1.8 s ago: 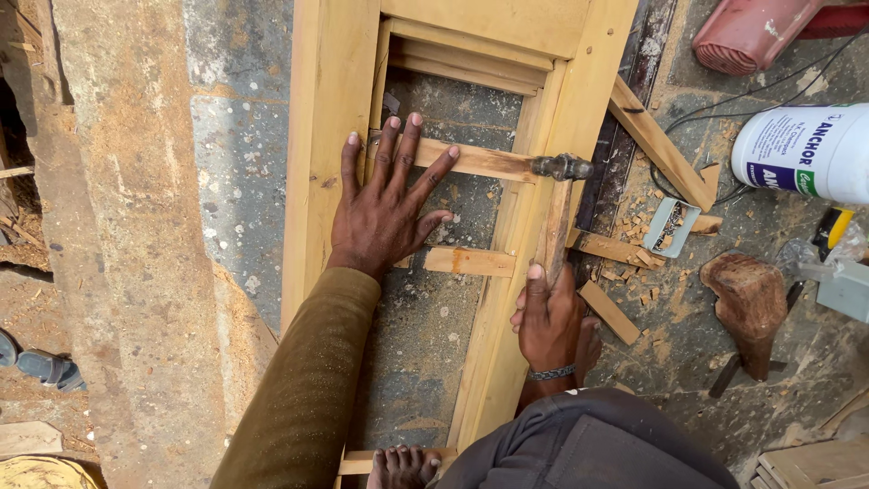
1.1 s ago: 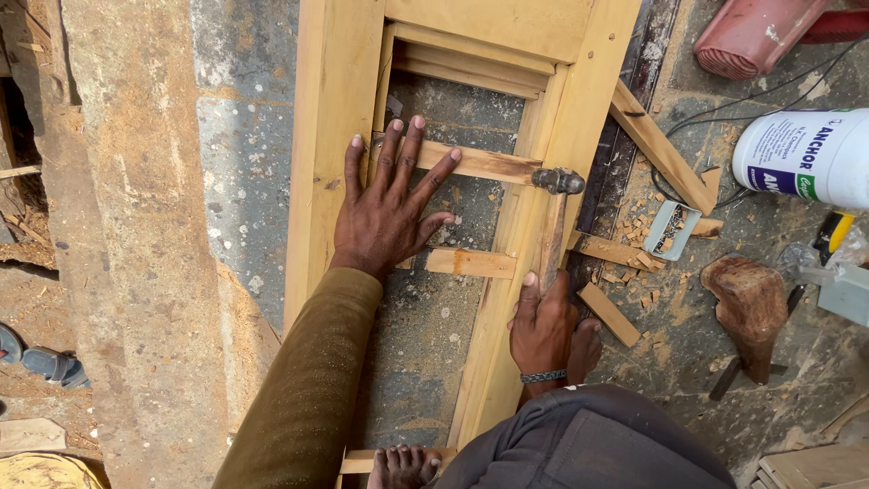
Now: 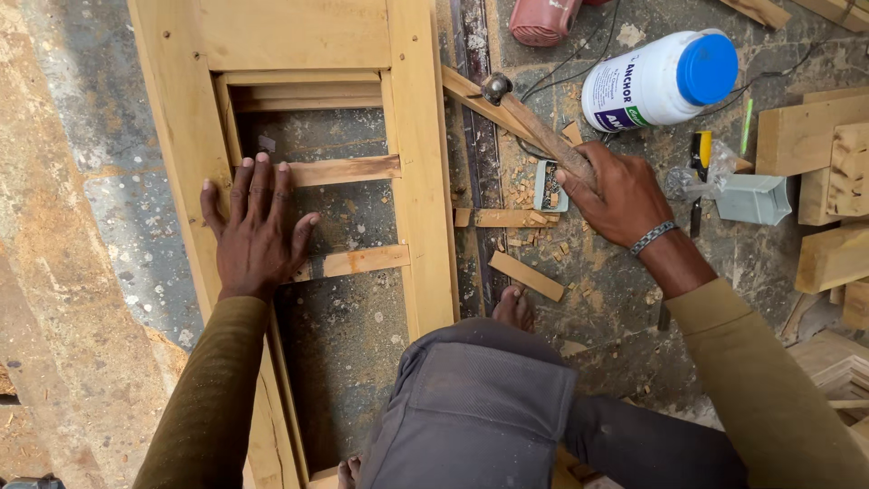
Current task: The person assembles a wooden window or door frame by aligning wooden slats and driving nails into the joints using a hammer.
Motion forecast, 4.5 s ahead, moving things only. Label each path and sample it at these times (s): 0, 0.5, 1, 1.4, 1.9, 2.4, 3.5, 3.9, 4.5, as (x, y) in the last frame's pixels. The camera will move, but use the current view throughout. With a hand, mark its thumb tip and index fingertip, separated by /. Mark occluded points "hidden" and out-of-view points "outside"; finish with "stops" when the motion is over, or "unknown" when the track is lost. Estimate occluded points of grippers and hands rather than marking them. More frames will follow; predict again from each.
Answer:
ball-peen hammer with wooden handle: (540, 132) (581, 199) (538, 248) (544, 232) (541, 219) (549, 201) (557, 157) (529, 128) (522, 136)
left hand: (312, 214)/(282, 164) (287, 281)/(220, 280) (292, 306)/(233, 315) (291, 281)/(237, 285) (513, 143)/(511, 138) (512, 132)/(500, 140) (277, 265)/(275, 256) (261, 254)/(253, 241) (247, 254)/(235, 230)
right hand: (561, 178)/(580, 161) (612, 218)/(617, 190) (573, 250)/(563, 233) (576, 235)/(571, 215) (566, 225)/(567, 208) (567, 210)/(567, 194) (563, 191)/(564, 170) (526, 171)/(534, 146) (530, 177)/(527, 144)

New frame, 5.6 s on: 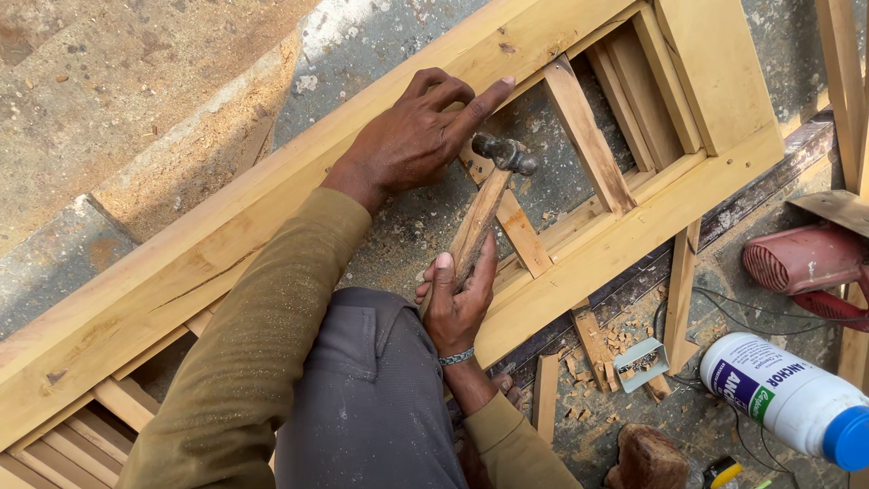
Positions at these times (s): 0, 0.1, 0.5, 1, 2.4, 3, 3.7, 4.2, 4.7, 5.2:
ball-peen hammer with wooden handle: (482, 208) (487, 211) (481, 207) (492, 212) (484, 233) (524, 238) (513, 187) (500, 192) (510, 173) (516, 190)
left hand: (458, 125)/(505, 80) (458, 123)/(504, 78) (460, 129)/(503, 81) (451, 132)/(503, 77) (440, 179)/(394, 109) (444, 145)/(395, 91) (447, 146)/(388, 102) stops
right hand: (445, 254)/(485, 221) (447, 255)/(487, 225) (443, 254)/(483, 226) (454, 251)/(488, 225) (442, 265)/(453, 254) (480, 277)/(497, 251) (479, 231)/(500, 210) (460, 217)/(461, 207) (476, 202)/(474, 194) (474, 212)/(484, 196)

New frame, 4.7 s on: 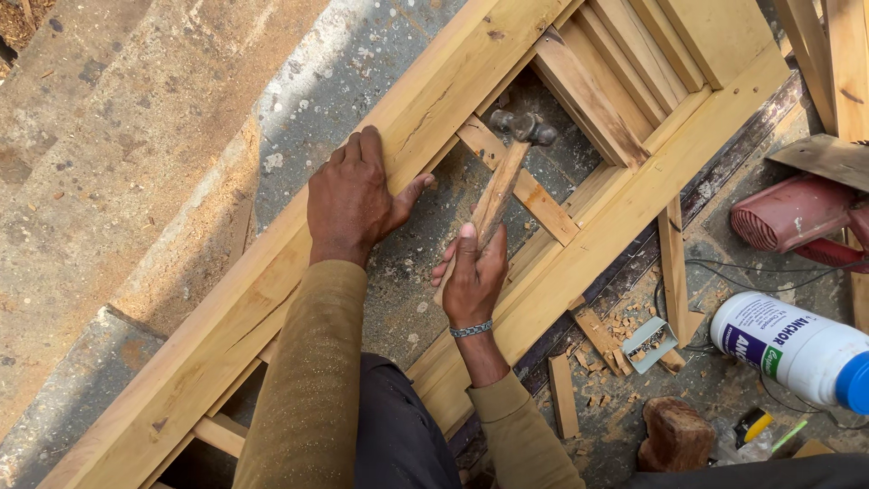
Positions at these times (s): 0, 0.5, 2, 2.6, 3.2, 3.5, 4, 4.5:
ball-peen hammer with wooden handle: (498, 187) (507, 205) (459, 218) (449, 216) (459, 211) (521, 203) (501, 191) (487, 182)
left hand: (434, 182)/(367, 144) (435, 180)/(369, 144) (436, 213)/(485, 177) (428, 206)/(488, 169) (434, 219)/(484, 173) (432, 214)/(469, 193) (432, 207)/(448, 190) (442, 209)/(455, 184)
right hand: (471, 225)/(469, 213) (469, 238)/(478, 214) (457, 229)/(430, 217) (450, 224)/(422, 210) (454, 225)/(429, 207) (475, 240)/(492, 216) (464, 232)/(480, 223) (457, 219)/(489, 205)

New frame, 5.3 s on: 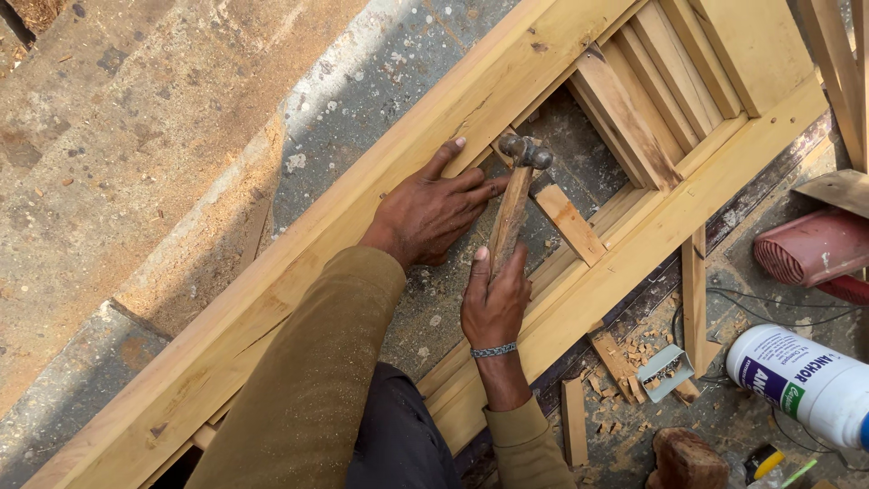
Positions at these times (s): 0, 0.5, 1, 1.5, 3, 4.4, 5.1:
ball-peen hammer with wooden handle: (512, 206) (519, 192) (529, 194) (578, 215) (542, 195) (483, 227) (642, 143)
left hand: (457, 222)/(483, 195) (453, 221)/(495, 182) (459, 224)/(497, 188) (447, 228)/(486, 191) (448, 224)/(488, 186) (423, 163)/(464, 122) (590, 236)/(587, 195)
right hand: (482, 240)/(514, 227) (489, 234)/(500, 231) (496, 239)/(511, 229) (526, 251)/(535, 233) (507, 235)/(502, 228) (471, 241)/(442, 226) (620, 200)/(634, 188)

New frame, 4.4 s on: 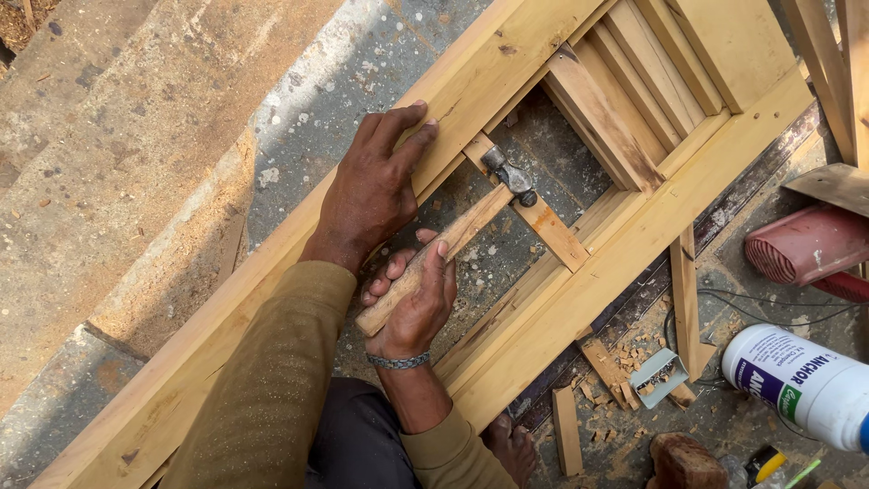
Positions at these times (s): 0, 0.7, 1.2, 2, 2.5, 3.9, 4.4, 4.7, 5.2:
ball-peen hammer with wooden handle: (462, 231) (615, 136) (561, 192) (557, 188) (530, 189) (534, 200) (543, 195) (538, 194) (518, 229)
left hand: (397, 170)/(434, 127) (575, 233)/(568, 193) (583, 232)/(587, 189) (573, 220)/(592, 189) (577, 222)/(587, 189) (587, 223)/(576, 208) (587, 228)/(579, 202) (585, 229)/(575, 206) (584, 227)/(573, 210)
right hand: (449, 245)/(421, 232) (598, 195)/(612, 182) (555, 247)/(596, 184) (542, 249)/(571, 196) (528, 242)/(552, 183) (604, 230)/(540, 213) (608, 226)/(547, 205) (598, 232)/(538, 208) (590, 245)/(533, 233)

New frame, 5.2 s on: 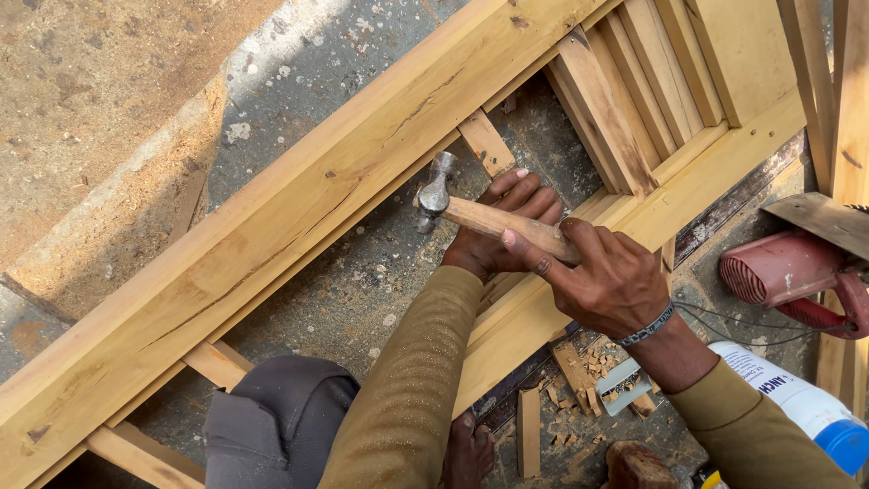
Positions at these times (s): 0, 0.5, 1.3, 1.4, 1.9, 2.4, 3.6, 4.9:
ball-peen hammer with wooden handle: (497, 224) (561, 195) (535, 185) (521, 185) (533, 184) (557, 185) (535, 178) (534, 175)
left hand: (559, 232)/(550, 214) (519, 225)/(542, 180) (453, 168)/(425, 85) (454, 167)/(426, 86) (451, 166)/(424, 86) stops
right hand: (564, 251)/(512, 230) (519, 241)/(579, 205) (504, 234)/(547, 197) (497, 230)/(536, 188) (505, 228)/(551, 189) (520, 231)/(564, 194) (512, 229)/(559, 191) (509, 232)/(551, 188)

